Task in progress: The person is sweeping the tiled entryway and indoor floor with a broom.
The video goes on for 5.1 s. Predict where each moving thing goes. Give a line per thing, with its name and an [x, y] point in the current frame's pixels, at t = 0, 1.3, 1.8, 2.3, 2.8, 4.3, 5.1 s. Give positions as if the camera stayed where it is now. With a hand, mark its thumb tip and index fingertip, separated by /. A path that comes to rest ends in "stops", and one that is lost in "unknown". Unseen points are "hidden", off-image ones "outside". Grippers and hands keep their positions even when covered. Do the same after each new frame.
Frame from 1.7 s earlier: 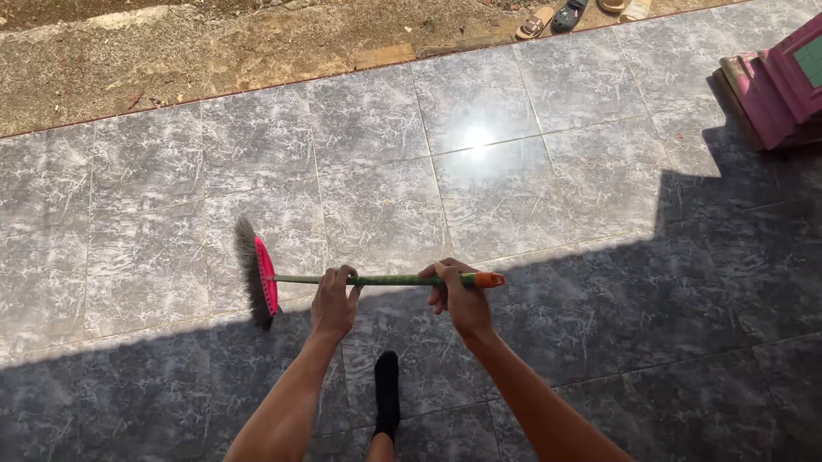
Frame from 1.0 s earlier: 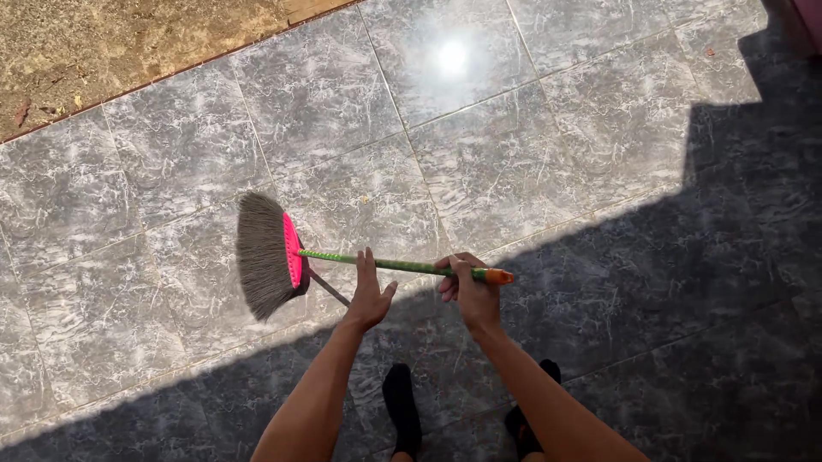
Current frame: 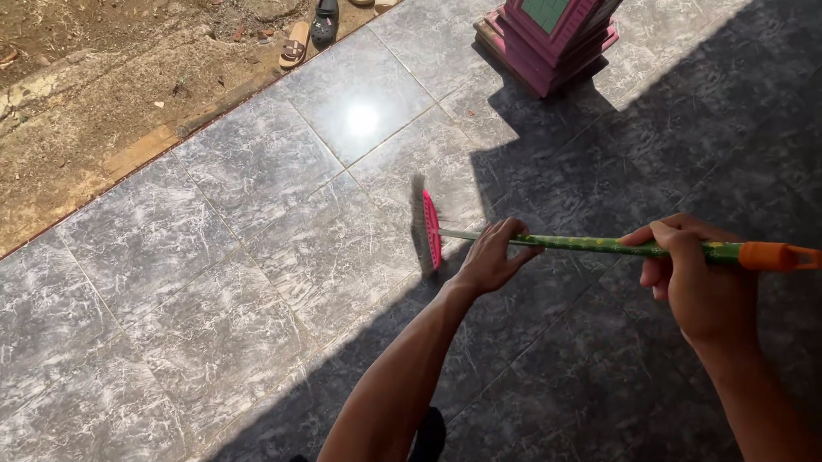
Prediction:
broom with green handle and pink head: [495, 237] [214, 178] [348, 103] [513, 102] outside [474, 86] [548, 245]
left hand: [538, 249]/[522, 237] [256, 215]/[239, 182] [370, 153]/[366, 116] [514, 156]/[532, 127] [476, 38]/[482, 28] [460, 129]/[478, 125] [514, 270]/[521, 279]
right hand: [665, 226]/[632, 243] [274, 173]/[265, 181] [404, 115]/[394, 122] [571, 96]/[552, 108] [553, 22]/[530, 26] [480, 172]/[472, 159] [475, 258]/[484, 260]

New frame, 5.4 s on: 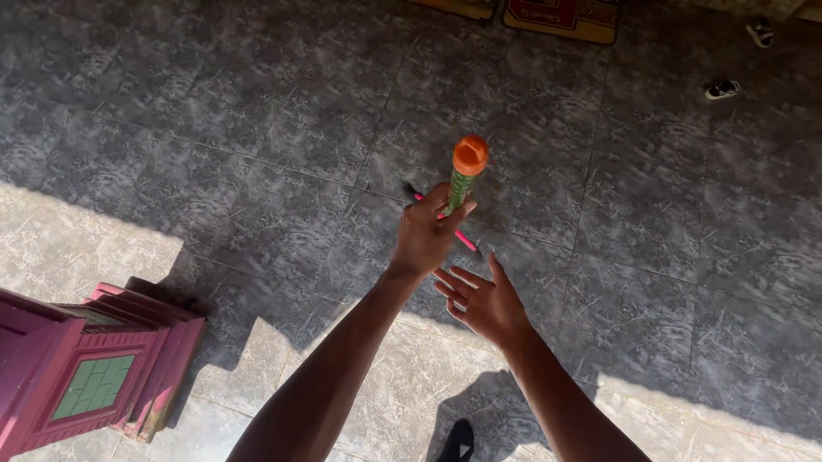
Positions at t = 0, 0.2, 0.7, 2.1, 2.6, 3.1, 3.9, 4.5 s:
broom with green handle and pink head: [451, 209] [505, 242] [530, 372] [315, 273] [198, 178] [397, 303] [295, 177] [244, 80]
left hand: [470, 204]/[463, 200] [511, 216]/[512, 220] [475, 344]/[481, 338] [248, 228]/[257, 234] [74, 119]/[82, 133] [332, 250]/[330, 269] [248, 131]/[239, 151] [196, 56]/[178, 77]
right hand: [485, 256]/[449, 269] [516, 248]/[489, 244] [540, 364]/[535, 371] [314, 283]/[353, 277] [217, 183]/[235, 185] [415, 299]/[430, 316] [315, 182]/[325, 198] [262, 96]/[273, 96]

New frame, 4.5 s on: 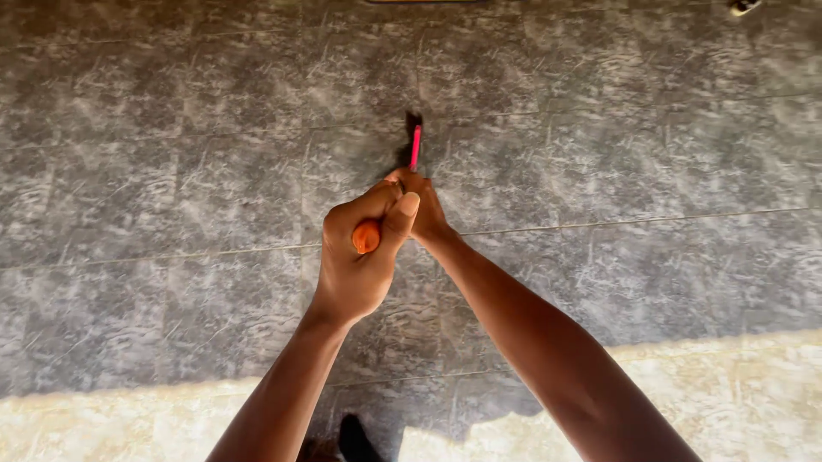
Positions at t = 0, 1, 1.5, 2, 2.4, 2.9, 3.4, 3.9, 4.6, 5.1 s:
broom with green handle and pink head: [399, 187] [659, 228] [448, 220] [295, 210] [546, 158] outside [737, 179] [530, 140] [582, 69] [787, 96]
left hand: [415, 198]/[383, 238] [631, 200]/[638, 221] [408, 205]/[405, 238] [166, 229]/[188, 280] [470, 129]/[466, 178] [785, 146]/[786, 180] [788, 136]/[770, 163] [574, 97]/[561, 135] [593, 22]/[592, 73] [740, 55]/[739, 85]
right hand: [380, 190]/[386, 183] [620, 225]/[631, 235] [422, 217]/[438, 229] [268, 209]/[298, 220] [502, 153]/[516, 165] [764, 188]/[770, 207] [688, 190]/[689, 193] [481, 168]/[482, 173] [516, 97]/[531, 106] [725, 110]/[735, 122]

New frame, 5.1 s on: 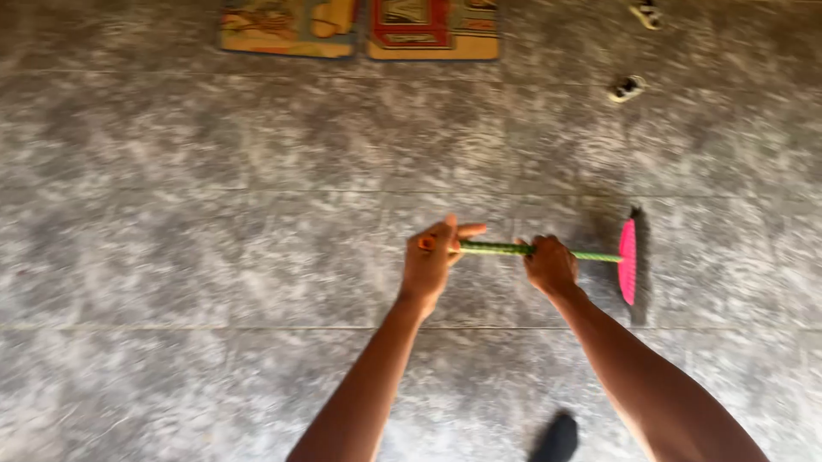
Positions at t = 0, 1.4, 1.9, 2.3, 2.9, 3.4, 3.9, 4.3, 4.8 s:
broom with green handle and pink head: [545, 252] [389, 216] [92, 298] outside [257, 178] [585, 159] [669, 178] [561, 127] [318, 113]
left hand: [447, 219]/[451, 251] [349, 195]/[353, 231] outside outside [45, 209]/[84, 242] [502, 115]/[521, 143] [659, 129]/[664, 154] [559, 80]/[548, 110] [272, 78]/[274, 117]
right hand: [517, 241]/[532, 253] [383, 221]/[394, 230] [121, 307]/[151, 307] outside/[37, 369] [248, 198]/[279, 197] [556, 174]/[568, 183] [631, 195]/[639, 200] [530, 149]/[537, 159] [317, 141]/[331, 148]

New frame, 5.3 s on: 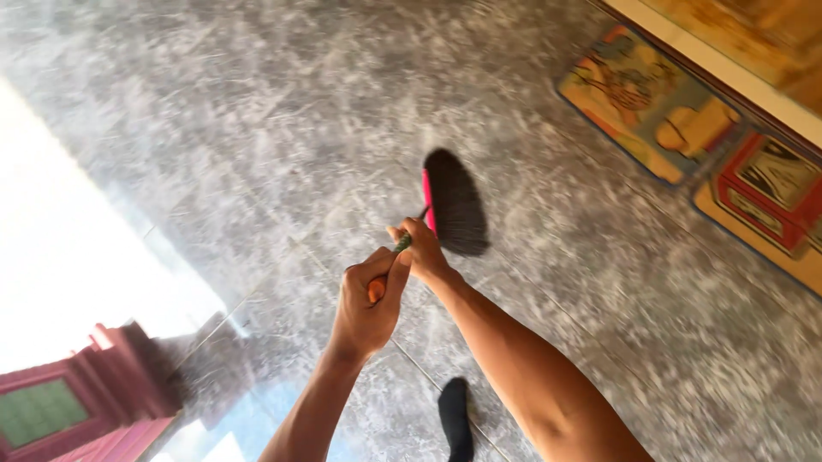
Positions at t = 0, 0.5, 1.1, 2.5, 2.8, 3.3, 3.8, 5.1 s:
broom with green handle and pink head: [410, 235] [435, 203] outside [666, 225] [520, 172] [317, 151] [508, 101] outside
left hand: [405, 254]/[395, 281] [281, 202]/[289, 257] [784, 284]/[764, 318] [663, 191]/[644, 225] [484, 153]/[479, 192] [235, 176]/[259, 201] [361, 68]/[367, 115] outside
right hand: [390, 232]/[406, 240] [391, 204]/[422, 215] [773, 354]/[792, 347] [610, 232]/[620, 228] [491, 191]/[499, 187] [312, 178]/[320, 176] [478, 135]/[487, 124] outside

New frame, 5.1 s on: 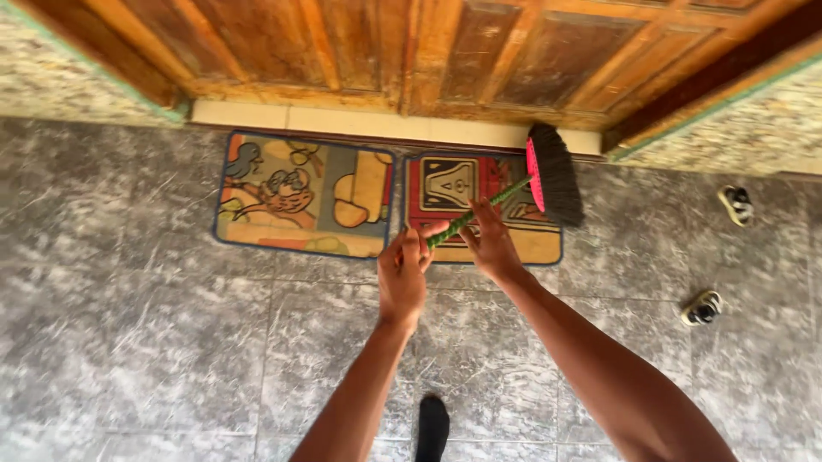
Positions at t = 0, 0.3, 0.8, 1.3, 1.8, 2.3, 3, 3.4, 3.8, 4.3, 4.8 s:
broom with green handle and pink head: [480, 210] [397, 194] [209, 183] outside outside outside [181, 382] outside outside outside outside
left hand: [412, 233]/[420, 256] [322, 214]/[333, 243] [74, 221]/[100, 245] outside outside outside [10, 453]/[46, 446] outside outside outside outside
right hand: [459, 229]/[469, 202] [387, 211]/[398, 182] [220, 209]/[229, 176] [40, 249]/[40, 214] outside outside [208, 365]/[227, 350] outside outside outside outside

